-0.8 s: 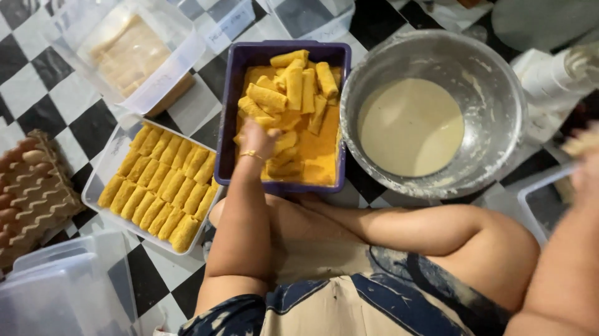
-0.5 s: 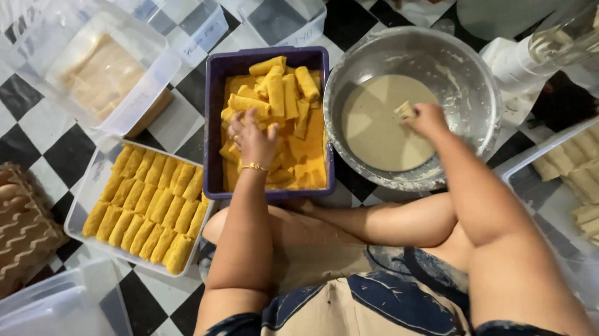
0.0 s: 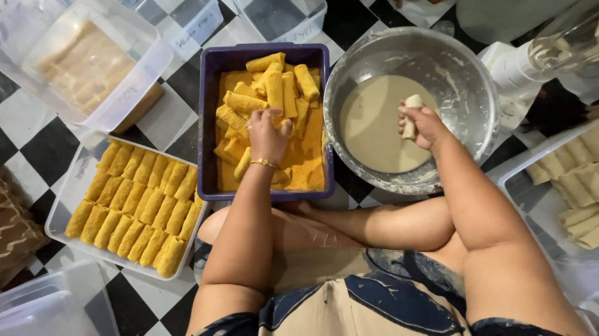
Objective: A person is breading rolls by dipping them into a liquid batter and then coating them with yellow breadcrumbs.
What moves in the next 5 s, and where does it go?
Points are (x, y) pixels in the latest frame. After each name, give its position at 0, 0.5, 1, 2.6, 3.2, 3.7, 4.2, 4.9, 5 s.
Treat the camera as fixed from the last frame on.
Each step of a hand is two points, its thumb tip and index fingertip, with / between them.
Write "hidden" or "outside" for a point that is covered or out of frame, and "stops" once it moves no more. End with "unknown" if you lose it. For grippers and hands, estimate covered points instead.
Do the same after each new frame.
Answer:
spring roll: (411, 116) (418, 112) (396, 112) (300, 155) (301, 158) (317, 146) (273, 115) (231, 134) (231, 134)
spring roll: hidden hidden hidden hidden hidden (504, 121) (403, 125) (414, 117) (396, 105)
left hand: (290, 125)/(280, 115) (317, 151)/(312, 140) (317, 159)/(309, 156) (296, 163)/(288, 157) (295, 138)/(294, 141) (309, 155)/(311, 149) (293, 125)/(280, 118) (323, 153)/(314, 147) (330, 173)/(318, 155)
right hand: (401, 110)/(402, 104) (435, 87)/(413, 97) (395, 106)/(403, 79) unknown

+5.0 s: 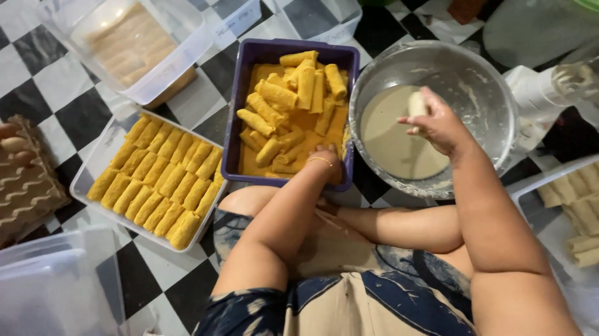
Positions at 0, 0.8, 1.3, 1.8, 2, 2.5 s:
spring roll: (416, 110) (328, 143) (324, 152) (319, 161) (327, 152) (323, 148)
left hand: (340, 173)/(330, 153) (331, 138)/(317, 144) (306, 132)/(311, 134) (318, 154)/(317, 165) (332, 140)/(325, 142) (325, 124)/(330, 117)
right hand: (409, 121)/(429, 89) (433, 144)/(435, 140) (425, 150)/(426, 141) stops

